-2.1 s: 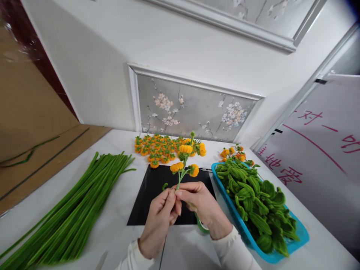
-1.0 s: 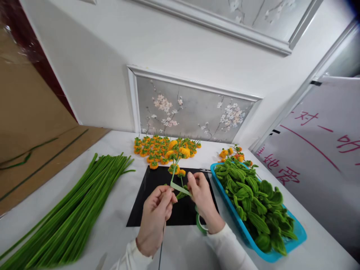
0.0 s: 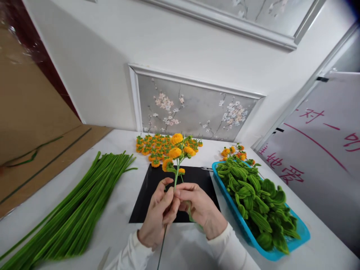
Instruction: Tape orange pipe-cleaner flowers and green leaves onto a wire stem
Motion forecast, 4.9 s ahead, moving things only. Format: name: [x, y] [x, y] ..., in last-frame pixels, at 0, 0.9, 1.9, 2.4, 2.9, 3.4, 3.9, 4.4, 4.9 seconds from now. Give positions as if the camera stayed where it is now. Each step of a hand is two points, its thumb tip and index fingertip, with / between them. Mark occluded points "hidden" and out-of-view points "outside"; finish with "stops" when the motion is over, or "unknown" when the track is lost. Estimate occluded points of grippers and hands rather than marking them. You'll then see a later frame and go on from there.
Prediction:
wire stem with orange flowers: [175, 181] [181, 176] [170, 175] [167, 175] [166, 175] [171, 178] [172, 179] [170, 180] [168, 180]
single orange pipe-cleaner flower: [181, 172] [181, 172] [180, 170] [191, 156] [179, 162] [180, 161] [177, 164] [177, 162] [174, 162]
left hand: [173, 187]/[174, 183] [180, 192]/[181, 204] [173, 183]/[174, 179] [169, 183]/[171, 179] [169, 184]/[172, 180] [173, 185]/[177, 183] [175, 186]/[175, 189] [174, 186]/[176, 190] [171, 185]/[174, 192]
right hand: [175, 192]/[174, 191] [178, 183]/[175, 183] [182, 173]/[178, 168] [194, 162]/[191, 155] [180, 168]/[181, 160] [182, 169]/[181, 160] [180, 171]/[183, 158] [172, 193]/[175, 185] [177, 189]/[172, 183]

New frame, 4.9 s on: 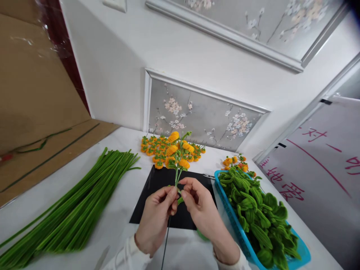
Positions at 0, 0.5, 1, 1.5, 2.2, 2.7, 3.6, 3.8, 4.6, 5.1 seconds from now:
wire stem with orange flowers: [176, 181] [171, 178] [170, 171] [164, 167] [149, 160] [148, 158] [155, 160] [159, 160] [154, 160] [156, 163]
green floral tape roll: [202, 235] [185, 219] [200, 211] [210, 215] [221, 227] [226, 218] [228, 230] [220, 220] [218, 226] [219, 245]
single orange pipe-cleaner flower: [184, 164] [178, 162] [180, 156] [171, 152] [155, 145] [153, 143] [161, 144] [166, 144] [161, 143] [165, 146]
left hand: [179, 187]/[180, 195] [175, 184]/[174, 189] [174, 178]/[169, 184] [165, 175]/[164, 177] [153, 169]/[148, 173] [150, 167]/[144, 172] [156, 169]/[151, 173] [160, 170]/[154, 174] [154, 169]/[153, 173] [159, 174]/[155, 177]
right hand: [184, 191]/[179, 186] [199, 197]/[194, 189] [207, 206]/[203, 203] [209, 223]/[207, 218] [223, 218]/[218, 221] [226, 218]/[218, 207] [218, 230]/[220, 220] [218, 238]/[216, 228] [219, 239]/[213, 228] [228, 236]/[214, 230]

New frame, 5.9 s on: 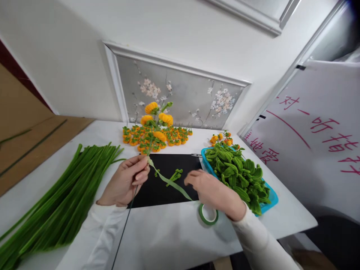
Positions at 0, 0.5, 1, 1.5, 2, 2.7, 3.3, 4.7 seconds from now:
wire stem with orange flowers: [148, 153] [130, 148] [149, 155] [161, 159] [163, 161] [164, 160] [167, 158] [170, 155]
green floral tape roll: [208, 214] [201, 193] [194, 207] stops
single orange pipe-cleaner flower: [159, 137] [138, 130] [162, 138] [175, 145] [176, 148] [178, 147] [178, 146] [157, 152]
left hand: [151, 161]/[148, 166] [132, 157]/[126, 160] [151, 162]/[147, 168] [163, 165]/[162, 174] [164, 165]/[163, 174] [162, 163]/[160, 181] [163, 165]/[165, 173] [163, 155]/[158, 147]
right hand: [195, 185]/[185, 188] [210, 192]/[203, 188] [191, 193]/[187, 189] [161, 166]/[164, 164] [161, 166]/[167, 171] [162, 166]/[162, 173] [164, 163]/[167, 173] [164, 166]/[169, 174]

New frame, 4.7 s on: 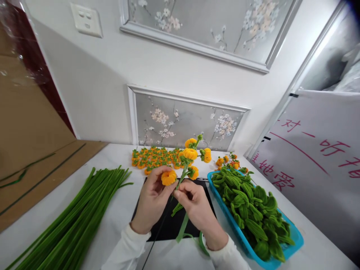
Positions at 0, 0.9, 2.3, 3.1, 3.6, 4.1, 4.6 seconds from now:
wire stem with orange flowers: [181, 181] [182, 177] [175, 177] [179, 175] [176, 177] [177, 176] [173, 178]
single orange pipe-cleaner flower: [169, 178] [178, 161] [162, 157] hidden hidden hidden hidden
left hand: [174, 181]/[170, 172] [179, 190]/[178, 197] [175, 190]/[177, 195] [175, 194]/[177, 201] [173, 199]/[175, 210] [175, 195]/[177, 200] [176, 199]/[176, 208]
right hand: [175, 192]/[179, 201] [179, 183]/[182, 194] [172, 184]/[172, 193] [176, 182]/[176, 187] [174, 186]/[171, 188] [175, 184]/[175, 190] [171, 188]/[173, 196]

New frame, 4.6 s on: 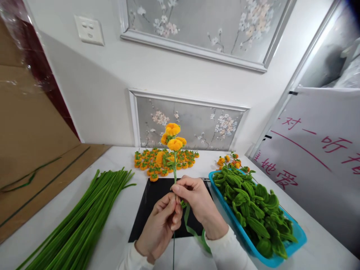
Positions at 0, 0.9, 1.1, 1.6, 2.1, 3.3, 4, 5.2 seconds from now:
wire stem with orange flowers: [175, 177] [171, 182] [174, 186] [171, 189] [175, 189] [170, 192] [172, 187] [173, 184]
left hand: [178, 197]/[179, 206] [176, 189]/[176, 191] [179, 192]/[179, 197] [177, 202]/[177, 195] [178, 202]/[181, 198] [174, 201]/[177, 201] [173, 195]/[175, 204] [173, 194]/[175, 194]
right hand: [173, 186]/[175, 194] [188, 176]/[180, 176] [184, 172]/[170, 161] [184, 178]/[184, 168] [185, 172]/[181, 167] [167, 186]/[160, 186] [180, 184]/[178, 168] [186, 181]/[184, 168]

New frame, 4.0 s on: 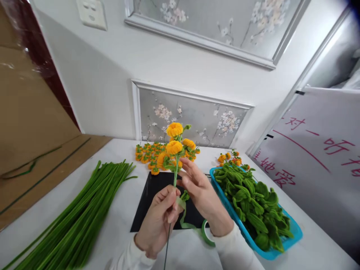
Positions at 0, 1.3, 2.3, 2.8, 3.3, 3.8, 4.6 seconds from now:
wire stem with orange flowers: [175, 180] [176, 178] [176, 174] [167, 179] stops
left hand: [176, 188]/[178, 196] [176, 187]/[178, 187] [175, 194]/[174, 201] [172, 189]/[172, 192] [169, 186]/[172, 193] [171, 187]/[173, 196] [170, 185]/[174, 191]
right hand: [183, 178]/[181, 162] [189, 175]/[188, 161] [172, 193]/[169, 177] [179, 184]/[177, 173] [184, 182]/[187, 177] [180, 181]/[179, 170] [193, 178]/[191, 166]

